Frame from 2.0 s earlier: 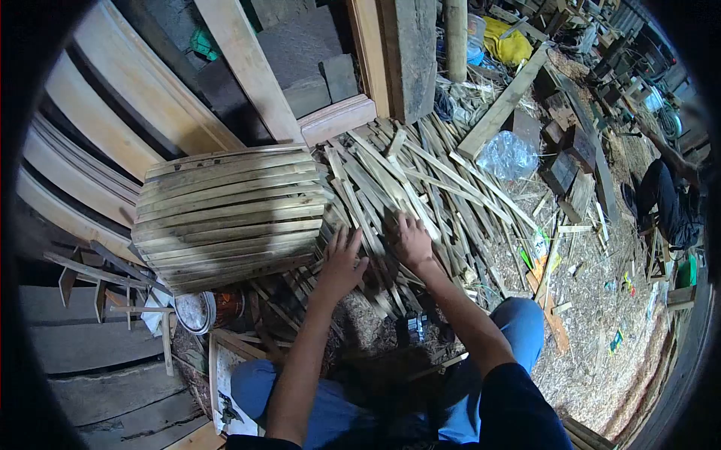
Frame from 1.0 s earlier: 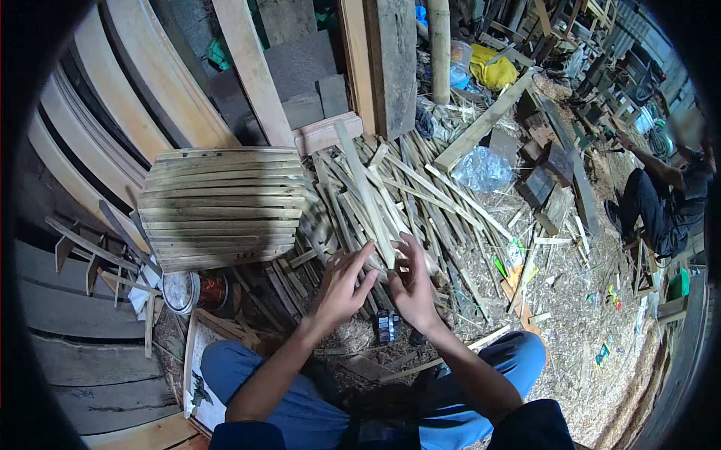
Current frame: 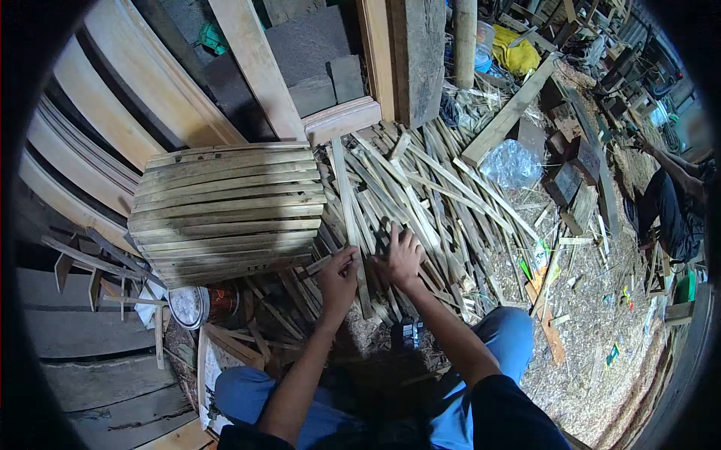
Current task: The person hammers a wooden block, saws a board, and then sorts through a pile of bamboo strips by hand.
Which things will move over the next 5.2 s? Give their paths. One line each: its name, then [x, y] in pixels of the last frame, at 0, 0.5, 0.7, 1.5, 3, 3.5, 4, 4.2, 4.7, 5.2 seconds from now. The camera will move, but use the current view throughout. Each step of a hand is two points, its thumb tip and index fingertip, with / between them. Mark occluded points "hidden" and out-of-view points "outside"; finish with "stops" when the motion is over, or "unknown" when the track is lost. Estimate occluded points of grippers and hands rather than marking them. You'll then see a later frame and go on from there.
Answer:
bundle of bamboo strips: [350, 225] [357, 228] [360, 228] [409, 222] [425, 231] [381, 224] [365, 216] [368, 217] [372, 221] [361, 228]
flat brownish bamboo strip: hidden [408, 215] [410, 215] [458, 255] [437, 242] [389, 228] [372, 220] [374, 221] [379, 223] hidden
grey-green bamboo strip: hidden hidden hidden hidden hidden hidden hidden [391, 223] [425, 202] [370, 222]
left hand: [357, 257]/[355, 246] [362, 262]/[359, 249] [366, 261]/[363, 247] [410, 281]/[407, 263] [427, 291]/[418, 261] [394, 260]/[381, 240] [377, 253]/[360, 237] [377, 252]/[363, 235] [379, 245]/[366, 231] [377, 263]/[362, 239]
right hand: [373, 257]/[397, 220] [375, 253]/[399, 242] [396, 248]/[420, 234] [461, 268]/[458, 257] [440, 244]/[443, 238] [420, 246]/[431, 231] [394, 244]/[400, 225] [385, 246]/[393, 238] [455, 266]/[444, 267] [411, 328]/[414, 326]

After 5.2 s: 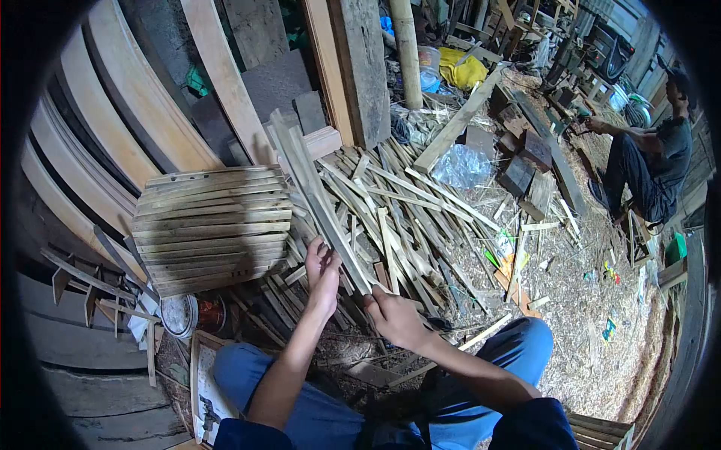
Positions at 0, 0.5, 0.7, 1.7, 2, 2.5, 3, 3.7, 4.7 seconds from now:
bundle of bamboo strips: [320, 219] [341, 220] [348, 219] [307, 228] [301, 226] [298, 230] [301, 229] [343, 227] [328, 221]
grey-green bamboo strip: [323, 208] [387, 200] [391, 192] [316, 197] [306, 196] [302, 199] [305, 198] [352, 199] hidden
pale bamboo strip: hidden hidden hidden hidden hidden [332, 229] [331, 224] [382, 193] [320, 201]
left hand: [336, 247]/[322, 230] [351, 250]/[342, 237] [360, 251]/[347, 235] [311, 251]/[298, 234] [306, 246]/[293, 231] [302, 247]/[288, 232] [306, 246]/[292, 233] [344, 256]/[330, 231] [344, 252]/[318, 231]
right hand: [368, 296]/[373, 298] [354, 283]/[364, 250] [359, 281]/[367, 248] [341, 270]/[345, 244] [348, 265]/[345, 244] [340, 268]/[346, 256] [335, 248]/[345, 243] [378, 287]/[379, 284] [354, 295]/[359, 285]

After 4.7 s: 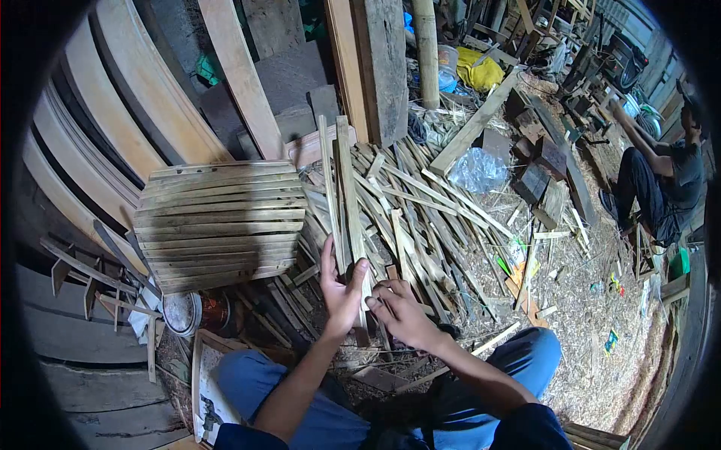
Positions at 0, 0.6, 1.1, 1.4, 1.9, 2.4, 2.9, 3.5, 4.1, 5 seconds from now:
bundle of bamboo strips: [347, 225] [352, 234] [353, 234] [353, 234] [346, 230] [358, 233] [372, 230] [368, 236] [349, 235] [346, 238]
pale bamboo strip: [351, 211] [354, 210] [354, 209] [353, 213] [331, 218] [347, 230] [389, 217] hidden hidden hidden
long thin bamboo strip: [401, 250] [401, 250] [408, 258] [413, 256] [417, 248] [402, 268] [389, 261] [379, 249] hidden hidden
left hand: [363, 258]/[335, 234] [365, 261]/[341, 238] [364, 259]/[340, 236] [367, 260]/[344, 235] [363, 255]/[332, 230] [374, 264]/[346, 235] [379, 270]/[354, 237] [383, 271]/[353, 237] [363, 262]/[336, 236] [360, 257]/[331, 232]
right hand: [372, 304]/[376, 293] [394, 283]/[406, 258] [410, 271]/[413, 248] [410, 271]/[418, 241] [418, 256]/[425, 238] [408, 260]/[406, 253] [391, 257]/[393, 246] [383, 254]/[381, 242] [416, 276]/[425, 249] [413, 280]/[422, 257]

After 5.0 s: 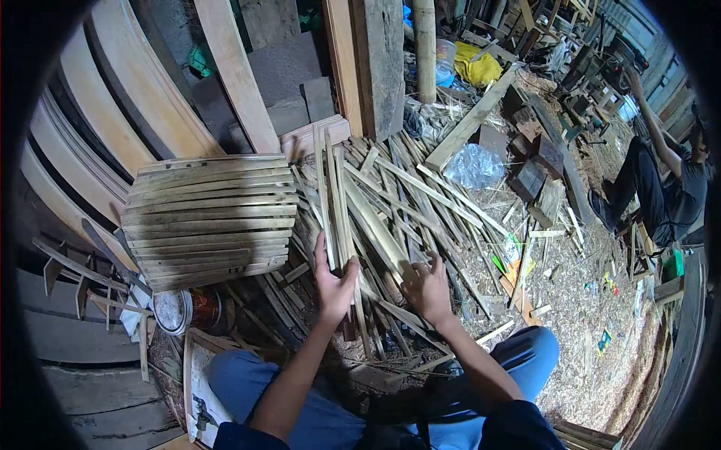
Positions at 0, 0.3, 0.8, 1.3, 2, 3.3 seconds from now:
bundle of bamboo strips: [339, 236] [339, 235] [336, 239] [325, 233] [332, 233] [382, 223]
wide pale bamboo slat: [381, 234] [398, 215] [354, 221] [328, 228] [334, 223] [385, 198]
thin whitish bamboo strip: hidden hidden hidden [364, 227] [364, 227] [405, 217]
short orange-brown wood slat: hidden hidden [415, 289] [415, 289] hidden [389, 251]
left hand: [353, 256]/[324, 229] [352, 255]/[319, 227] [349, 263]/[317, 235] [344, 258]/[303, 233] [349, 261]/[316, 235] [389, 274]/[357, 234]
right hand: [407, 279]/[417, 256] [405, 279]/[414, 271] [370, 281]/[371, 272] [373, 269]/[373, 255] [395, 284]/[401, 269] [400, 282]/[405, 269]

